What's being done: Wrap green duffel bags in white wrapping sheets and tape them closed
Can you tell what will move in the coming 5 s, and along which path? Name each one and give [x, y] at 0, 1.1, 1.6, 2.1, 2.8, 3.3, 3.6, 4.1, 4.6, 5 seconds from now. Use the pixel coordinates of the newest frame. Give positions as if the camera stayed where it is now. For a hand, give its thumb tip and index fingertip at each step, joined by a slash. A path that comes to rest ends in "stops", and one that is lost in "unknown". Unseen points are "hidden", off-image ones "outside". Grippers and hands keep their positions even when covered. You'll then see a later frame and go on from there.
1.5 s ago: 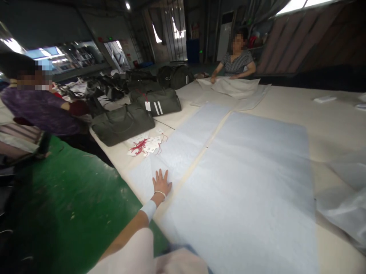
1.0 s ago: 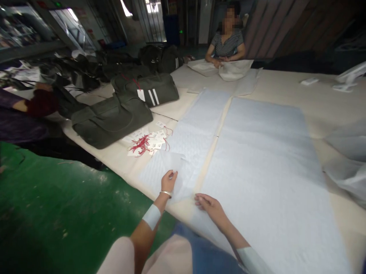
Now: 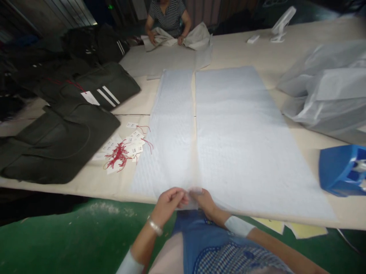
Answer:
narrow white wrapping sheet: [173, 129] [175, 126] [173, 129] [172, 127] [174, 127] [173, 127] [176, 126] [183, 130] [185, 128] [186, 127]
left hand: [184, 193]/[186, 195] [199, 167]/[199, 157] [178, 153]/[169, 144] [167, 141]/[161, 134] [195, 170]/[196, 165] [196, 181]/[199, 170] [196, 182]/[199, 171] [194, 177]/[196, 166] [197, 180]/[200, 170] [198, 184]/[200, 170]
right hand: [189, 192]/[189, 192] [193, 210]/[191, 215] [195, 209]/[191, 213] [194, 205]/[190, 210] [193, 203]/[191, 209] [194, 212]/[192, 217] [201, 206]/[200, 206] [200, 204]/[199, 208] [201, 203]/[201, 210] [201, 211]/[198, 198]

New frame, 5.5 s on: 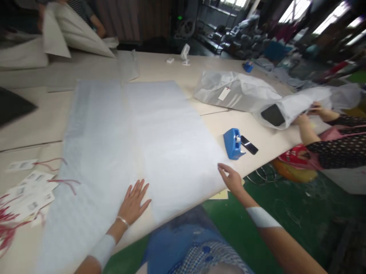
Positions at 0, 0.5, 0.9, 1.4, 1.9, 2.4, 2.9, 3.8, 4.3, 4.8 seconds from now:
narrow white wrapping sheet: [108, 148] [108, 148] [108, 148] [108, 148] [108, 148] [108, 148] [108, 148] [110, 137] [111, 132] [115, 127]
piece of clear tape: hidden hidden [245, 153] [200, 166] [145, 181] [139, 182] [144, 185] hidden hidden hidden
left hand: [148, 200]/[150, 185] [150, 200]/[149, 184] [149, 200]/[150, 184] [150, 200]/[149, 184] [150, 201]/[148, 184] [149, 202]/[149, 186] [148, 202]/[149, 187] [97, 131]/[85, 129] [99, 128]/[91, 122] [137, 134]/[135, 128]
right hand: [220, 170]/[218, 166] [239, 146]/[242, 149] [247, 153]/[247, 154] unknown

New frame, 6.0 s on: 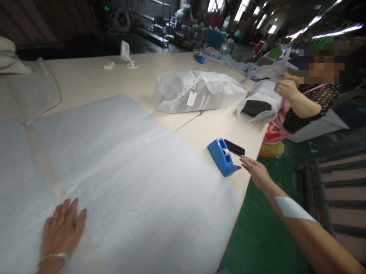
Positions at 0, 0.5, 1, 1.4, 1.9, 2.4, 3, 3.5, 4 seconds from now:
piece of clear tape: [238, 156] [237, 172] [173, 186] [63, 197] [77, 188] hidden hidden hidden hidden
piece of clear tape: hidden hidden hidden hidden hidden [231, 159] [236, 157] [238, 173] [167, 174]
left hand: [83, 213]/[74, 199] [82, 213]/[75, 200] [81, 213]/[75, 201] [81, 213]/[66, 201] [80, 212]/[69, 200] [81, 213]/[74, 199] stops
right hand: [241, 159]/[240, 159] [241, 175]/[241, 176] [165, 188]/[165, 184] [64, 196]/[67, 194] [103, 174]/[106, 167] [232, 160]/[235, 160] [240, 160]/[241, 160] [241, 176]/[242, 177] [163, 177]/[162, 172]

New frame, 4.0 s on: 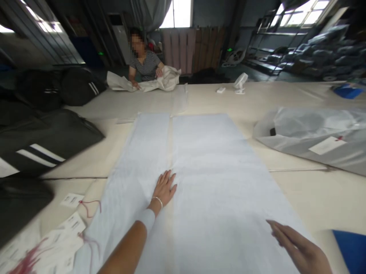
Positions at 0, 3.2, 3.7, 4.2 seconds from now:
right hand: [260, 220]/[256, 211] outside unknown

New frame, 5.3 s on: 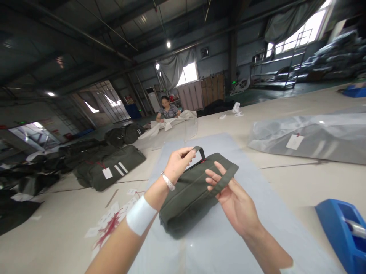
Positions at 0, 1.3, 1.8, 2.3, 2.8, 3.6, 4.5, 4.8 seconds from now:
narrow white wrapping sheet: [163, 183] [163, 183] [163, 183] [163, 183] [163, 183] [163, 183] [163, 183] [131, 229]
wide white wrapping sheet: [246, 186] [246, 186] [246, 186] [246, 186] [246, 186] [246, 186] [246, 186] [227, 207]
green duffel bag: [194, 194] [196, 193] [204, 187] [214, 167] [207, 168] [203, 166] stops
left hand: [197, 150]/[198, 151] [182, 170]/[180, 171] [181, 172]/[186, 172] [210, 182]/[206, 174] [202, 177]/[199, 176] [191, 200]/[189, 195] outside outside
right hand: [229, 173]/[219, 163] [220, 200]/[224, 195] [220, 188]/[218, 182] unknown

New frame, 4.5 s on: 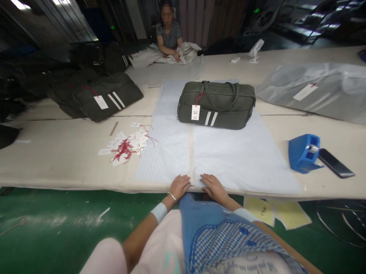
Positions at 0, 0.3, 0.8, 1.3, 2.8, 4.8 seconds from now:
right hand: [205, 187]/[200, 180] [203, 185]/[200, 184] [202, 182]/[199, 179] [200, 189]/[198, 182] [202, 188]/[198, 181] [243, 122]/[245, 120]

